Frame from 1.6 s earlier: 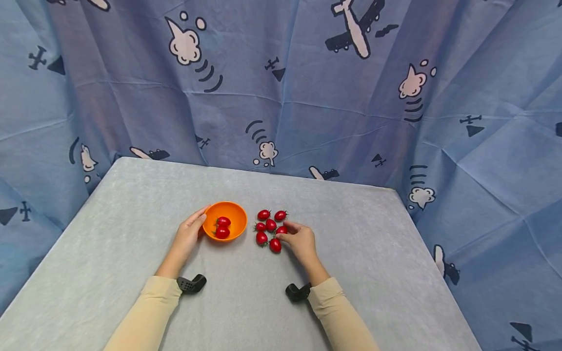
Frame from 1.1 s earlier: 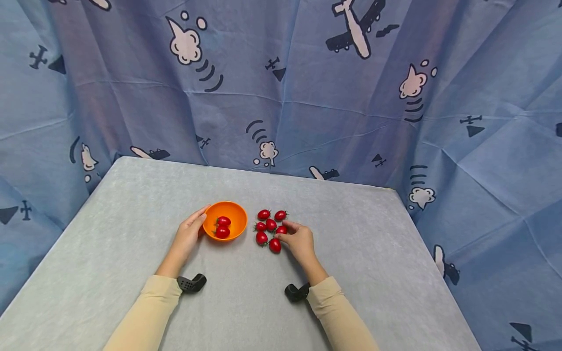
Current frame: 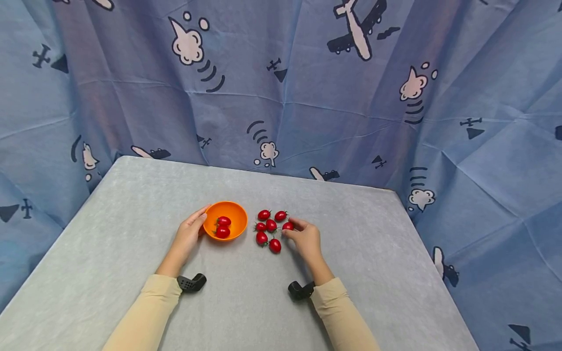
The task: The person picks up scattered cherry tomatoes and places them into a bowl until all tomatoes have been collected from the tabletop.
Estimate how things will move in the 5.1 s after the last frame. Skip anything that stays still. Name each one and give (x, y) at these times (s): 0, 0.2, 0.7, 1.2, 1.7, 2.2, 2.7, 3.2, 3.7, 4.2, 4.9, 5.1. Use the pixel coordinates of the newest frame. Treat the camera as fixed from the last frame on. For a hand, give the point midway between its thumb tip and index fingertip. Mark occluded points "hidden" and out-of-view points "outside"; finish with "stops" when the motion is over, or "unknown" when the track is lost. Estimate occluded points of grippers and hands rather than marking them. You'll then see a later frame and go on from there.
red cherry tomato: (288, 227) (287, 226) (284, 222) (279, 220) (270, 216) (256, 213) (245, 212) (235, 212) (227, 211) (222, 213) stops
right hand: (295, 224) (294, 223) (291, 219) (286, 217) (276, 212) (263, 211) (251, 211) (241, 210) (234, 208) (227, 209) (225, 213) (224, 213)

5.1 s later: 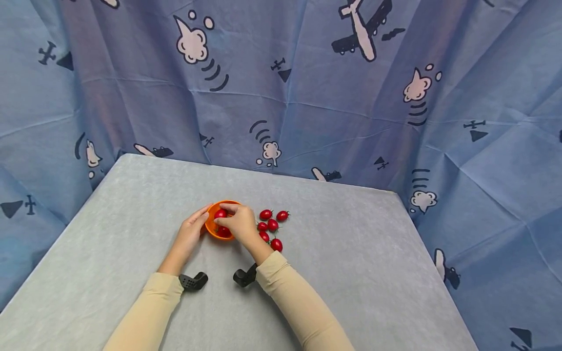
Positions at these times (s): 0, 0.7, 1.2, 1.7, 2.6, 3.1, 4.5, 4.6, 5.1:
right hand: (227, 212) (226, 215) (225, 214) (227, 215) (258, 217) (279, 225) (287, 239) stops

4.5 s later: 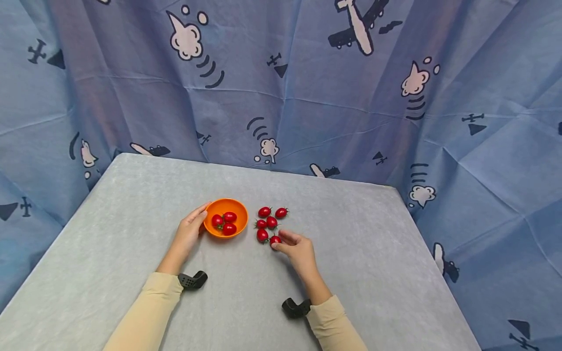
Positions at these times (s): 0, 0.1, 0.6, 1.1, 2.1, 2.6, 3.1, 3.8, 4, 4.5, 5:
red cherry tomato: (275, 242) (275, 242) (275, 241) (275, 241) (279, 234) (275, 229) (270, 223) (255, 214) (252, 213) (246, 211) (237, 208)
right hand: (286, 236) (285, 237) (284, 238) (283, 239) (286, 232) (283, 228) (277, 221) (263, 211) (260, 210) (253, 209) (245, 206)

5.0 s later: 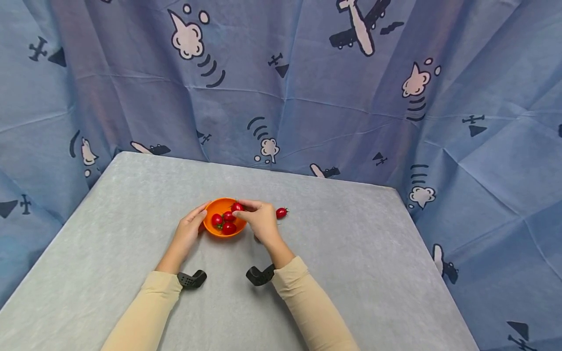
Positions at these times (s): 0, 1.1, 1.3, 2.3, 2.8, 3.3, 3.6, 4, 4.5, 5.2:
red cherry tomato: (237, 208) (225, 207) stops
right hand: (245, 206) (233, 204) (231, 204) (228, 207) (228, 207) (228, 207) (233, 205) (249, 204) (264, 208) (273, 219)

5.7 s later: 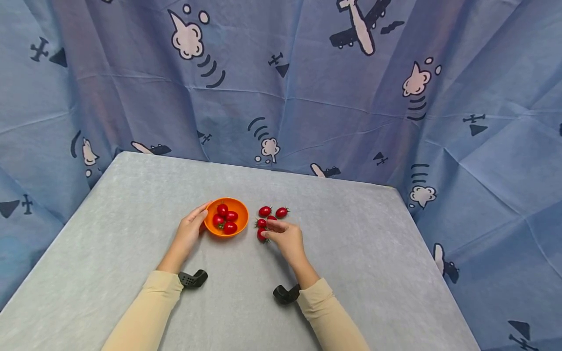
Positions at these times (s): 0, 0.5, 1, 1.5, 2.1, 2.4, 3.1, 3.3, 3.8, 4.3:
red cherry tomato: (262, 235) (262, 235) (262, 233) (263, 233) (262, 233) (262, 231) (260, 221) (257, 218) (250, 215) (242, 213)
right hand: (273, 226) (272, 231) (271, 233) (272, 232) (272, 231) (272, 229) (269, 220) (266, 217) (259, 214) (252, 212)

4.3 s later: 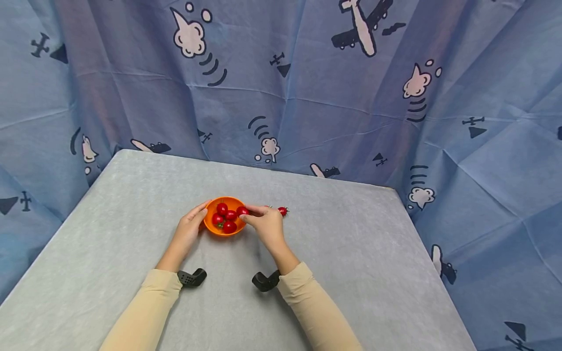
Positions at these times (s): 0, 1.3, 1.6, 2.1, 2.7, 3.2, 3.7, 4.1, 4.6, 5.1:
red cherry tomato: (242, 212) (224, 212) (220, 213) (217, 215) (215, 219) (215, 221) (215, 222) (216, 224) stops
right hand: (252, 211) (232, 211) (229, 212) (226, 213) (225, 216) (225, 219) (224, 220) (225, 220) (245, 214) (265, 212)

